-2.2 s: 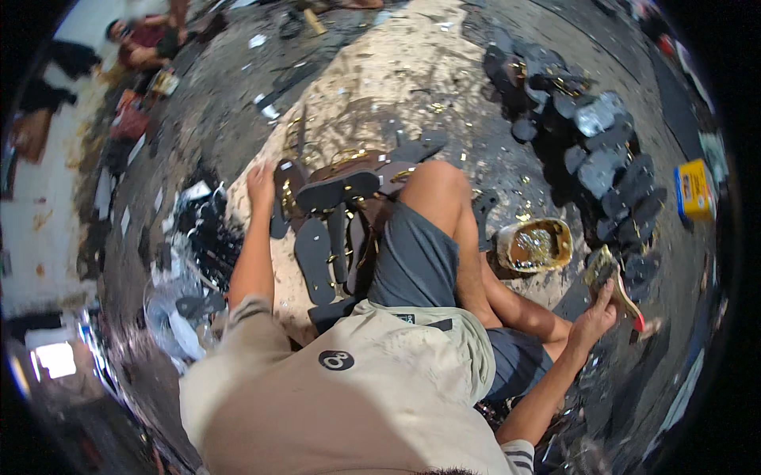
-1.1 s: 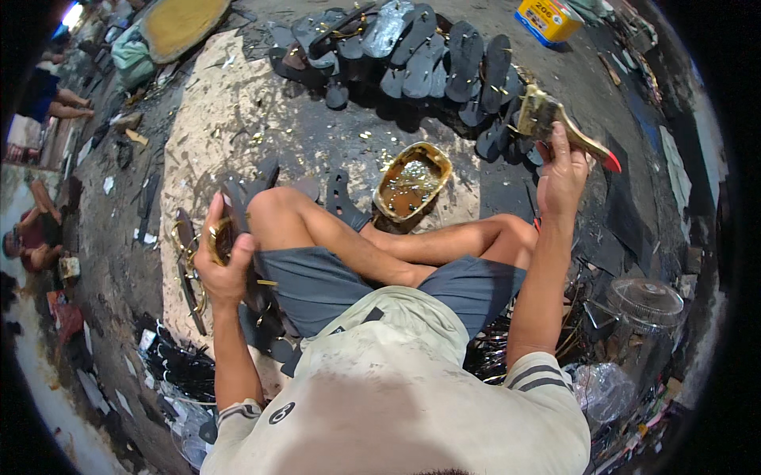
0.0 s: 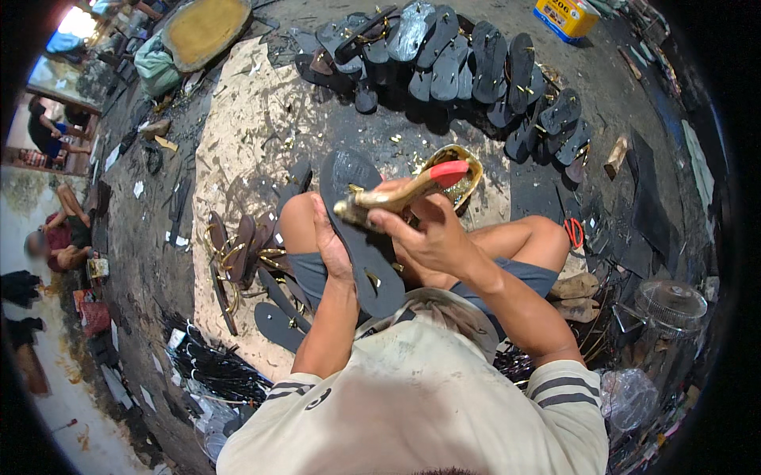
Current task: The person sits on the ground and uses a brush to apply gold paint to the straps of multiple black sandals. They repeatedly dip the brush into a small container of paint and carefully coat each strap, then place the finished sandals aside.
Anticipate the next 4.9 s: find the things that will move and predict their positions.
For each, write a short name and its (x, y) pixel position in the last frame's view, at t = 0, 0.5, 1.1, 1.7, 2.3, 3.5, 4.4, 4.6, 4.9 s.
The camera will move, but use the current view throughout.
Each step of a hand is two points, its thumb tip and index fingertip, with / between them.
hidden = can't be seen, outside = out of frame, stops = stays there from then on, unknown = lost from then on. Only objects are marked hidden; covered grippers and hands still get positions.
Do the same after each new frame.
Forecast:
wooden brush with red tip: (398, 192) (408, 146) (499, 153) (412, 181) (390, 187) (564, 193) (536, 141) (530, 154) (448, 167)
dark sandal with gold straps: (360, 232) (366, 242) (364, 257) (339, 155) (354, 153) (436, 59) stops
dark sandal with gold straps: (283, 327) (283, 327) (283, 327) (283, 327) (283, 327) (283, 327) (283, 327) (275, 336) (249, 290)
left hand: (314, 202)/(366, 177) (317, 217)/(358, 189) (336, 265)/(376, 252) (313, 160)/(357, 133) (322, 152)/(360, 137) (306, 109)/(311, 101) (267, 278)/(252, 268) (270, 322)/(259, 331) (254, 298)/(224, 289)
right hand: (377, 213)/(377, 193) (395, 162)/(400, 143) (490, 163)/(492, 155) (390, 203)/(394, 181) (381, 204)/(376, 181) (559, 197)/(555, 193) (534, 145)/(529, 143) (521, 153)/(516, 151) (449, 178)/(450, 169)

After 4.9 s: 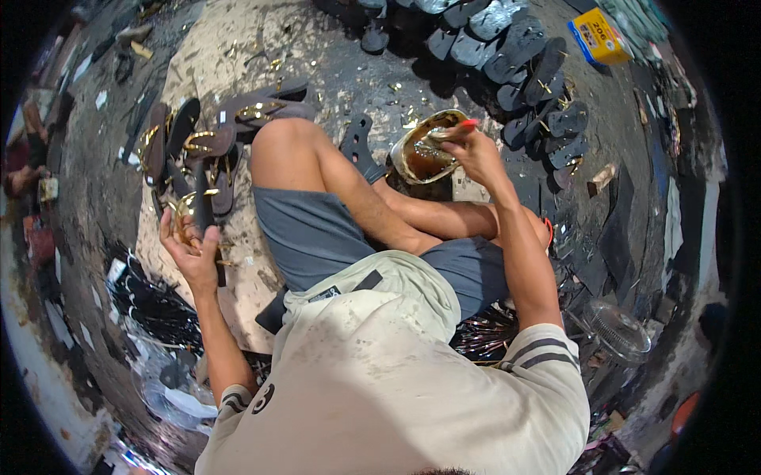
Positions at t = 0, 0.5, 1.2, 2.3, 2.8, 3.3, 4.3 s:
wooden brush with red tip: (449, 132) (491, 160) (432, 119) (434, 114) (466, 124) (475, 145) (463, 87)
dark sandal with gold straps: (202, 220) (295, 171) (392, 198) (384, 196) (354, 243) (413, 84) (405, 88)
left hand: (204, 229)/(171, 214) (308, 204)/(254, 145) (311, 146)/(363, 119) (313, 152)/(375, 132) (317, 229)/(362, 223) (355, 61)/(407, 68) (348, 53)/(402, 58)
right hand: (447, 143)/(450, 135) (505, 163)/(512, 157) (394, 137)/(404, 114) (404, 132)/(419, 110) (459, 141)/(465, 130) (468, 138)/(464, 128) (421, 111)/(425, 89)

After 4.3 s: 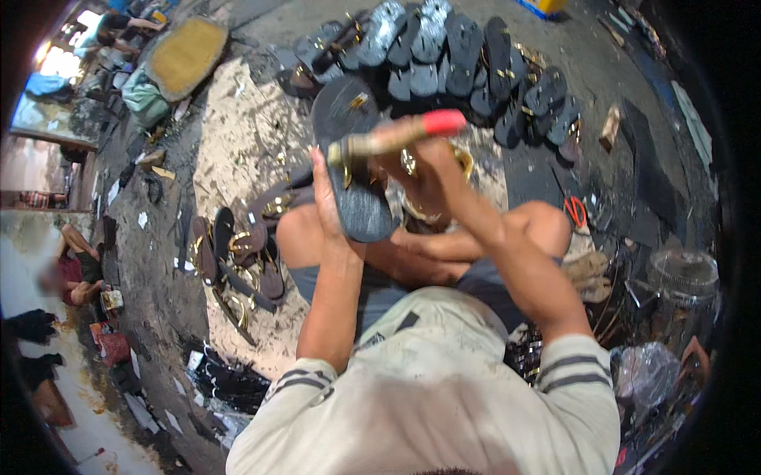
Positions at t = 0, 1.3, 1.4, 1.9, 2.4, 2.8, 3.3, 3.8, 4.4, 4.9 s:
wooden brush with red tip: (395, 137) (551, 155) (534, 148) (437, 168) (516, 154) (547, 118) (381, 138) (382, 193) (497, 138) (385, 223)
dark sandal with gold straps: (353, 160) (422, 27) stops
dark sandal with gold straps: (279, 203) (279, 203) (279, 203) (252, 200) (299, 239) (277, 233) (345, 244) (341, 234) (381, 297) (324, 223)
dark sandal with gold straps: (291, 182) (290, 182) (286, 186) (280, 176) (268, 165) stops
left hand: (309, 148)/(350, 132) (290, 184)/(283, 172) (288, 187)/(281, 178) (245, 209)/(241, 207) (302, 249)/(288, 227) (304, 240)/(274, 209) (297, 227)/(331, 189) (298, 213)/(334, 177) (344, 290)/(392, 272) (296, 201)/(335, 180)
right hand: (372, 172)/(366, 155) (544, 157)/(538, 153) (529, 154)/(524, 149) (447, 179)/(445, 168) (510, 161)/(515, 151) (536, 117)/(529, 110) (354, 170)/(358, 142) (357, 202)/(355, 180) (473, 150)/(469, 138) (364, 242)/(355, 223)

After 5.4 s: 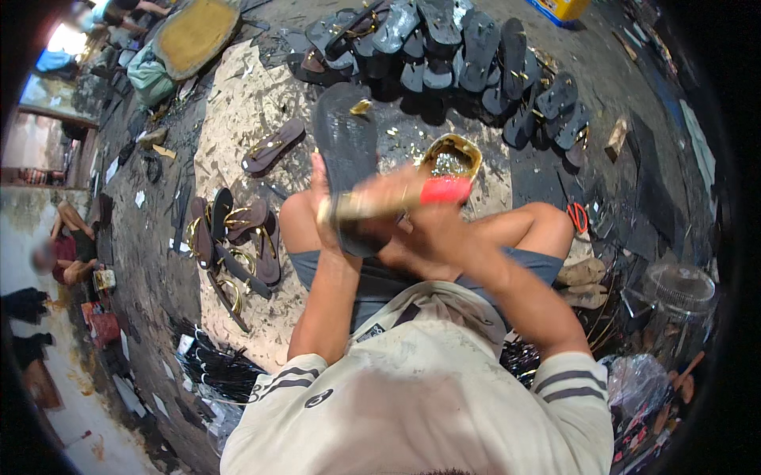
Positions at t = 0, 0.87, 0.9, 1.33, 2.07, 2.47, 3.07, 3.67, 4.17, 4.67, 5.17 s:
wooden brush with red tip: (395, 199) (527, 152) (528, 146) (564, 160) (514, 159) (428, 154) (408, 142) (416, 141) (462, 139) (539, 134) (421, 163)
dark sandal with gold straps: (352, 166) (358, 33) (381, 13) stops
dark sandal with gold straps: (274, 146) (274, 146) (274, 146) (282, 144) (314, 220) (336, 234) (369, 246) (382, 238) (372, 285) (372, 158) (388, 154)
left hand: (307, 154)/(356, 139) (319, 33)/(347, 36) (314, 19)/(341, 26) (265, 149)/(260, 157) (335, 235)/(307, 198) (290, 190)/(323, 175) (304, 205)/(351, 171) (333, 207)/(381, 183) (325, 288)/(378, 263) (325, 158)/(365, 139) (332, 150)/(374, 134)
right hand: (369, 226)/(360, 204) (502, 161)/(506, 139) (503, 158)/(508, 137) (545, 161)/(542, 154) (519, 162)/(522, 153) (412, 165)/(411, 150) (382, 185)/(383, 164) (397, 162)/(404, 139) (457, 151)/(460, 141) (511, 134)/(504, 132) (394, 191)/(394, 165)

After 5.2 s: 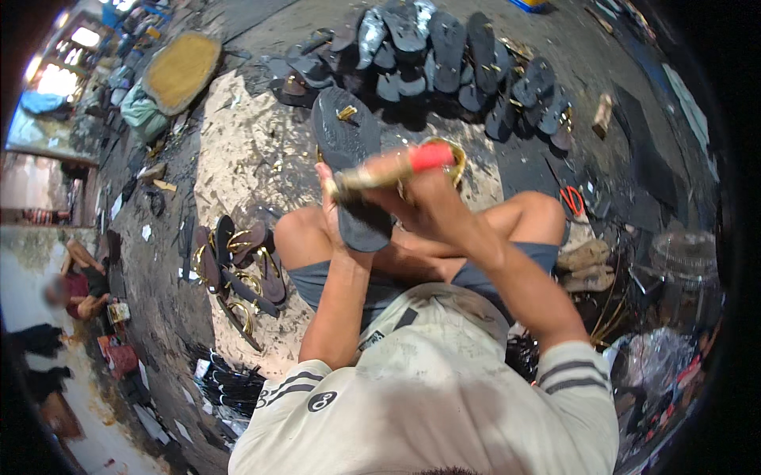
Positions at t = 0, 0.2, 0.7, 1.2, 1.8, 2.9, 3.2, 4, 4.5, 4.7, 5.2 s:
wooden brush with red tip: (390, 170) (385, 210) (400, 211) (428, 177) (624, 189) (440, 153) (492, 153) (355, 186) (366, 162) (372, 217) (440, 156)
dark sandal with gold straps: (352, 166) (342, 160) (349, 167) (364, 160) (527, 77) stops
dark sandal with gold straps: (247, 240) (247, 240) (247, 240) (247, 240) (247, 240) (237, 259) (308, 252) (331, 249) (336, 248) (338, 237) (363, 284)
left hand: (312, 169)/(347, 149) (310, 167)/(353, 152) (317, 161)/(359, 149) (335, 153)/(373, 139) (478, 62)/(493, 77) (217, 245)/(213, 236) (311, 260)/(291, 236) (279, 238)/(317, 199) (279, 238)/(316, 200) (285, 225)/(321, 194) (313, 269)/(368, 246)
right hand: (370, 199)/(364, 175) (374, 226)/(365, 207) (381, 234)/(373, 212) (403, 199)/(401, 170) (609, 188)/(611, 170) (444, 162)/(444, 152) (496, 148)/(499, 139) (337, 213)/(333, 189) (348, 206)/(345, 179) (353, 239)/(350, 221) (438, 169)/(439, 160)

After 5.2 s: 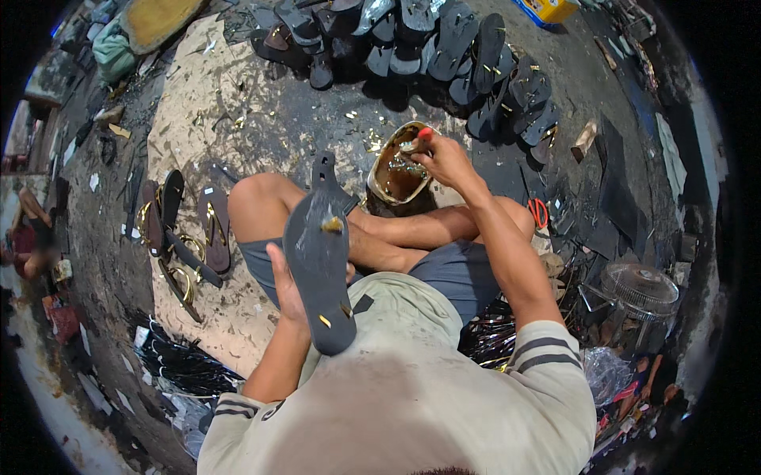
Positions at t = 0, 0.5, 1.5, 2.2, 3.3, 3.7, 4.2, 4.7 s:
wooden brush with red tip: (416, 142) (496, 144) (379, 118) (502, 109) (524, 145) (431, 140) (464, 146) (495, 133)
dark sandal with gold straps: (321, 271) (311, 200) (327, 150) (228, 100) (253, 67) stops
dark sandal with gold straps: (152, 216) (152, 216) (152, 216) (152, 216) (156, 211) (150, 201) (234, 219) (276, 225)
left hand: (268, 248)/(330, 229) (273, 192)/(323, 184) (275, 134)/(325, 121) (195, 95)/(231, 89) (179, 215)/(166, 205) (141, 207)/(134, 197) (229, 246)/(215, 233) (310, 238)/(258, 191)
right hand: (412, 155)/(414, 146) (486, 152)/(491, 148) (349, 168)/(347, 147) (482, 112)/(469, 99) (514, 145)/(510, 136) (429, 151)/(431, 144) (465, 156)/(467, 145) (482, 134)/(481, 124)

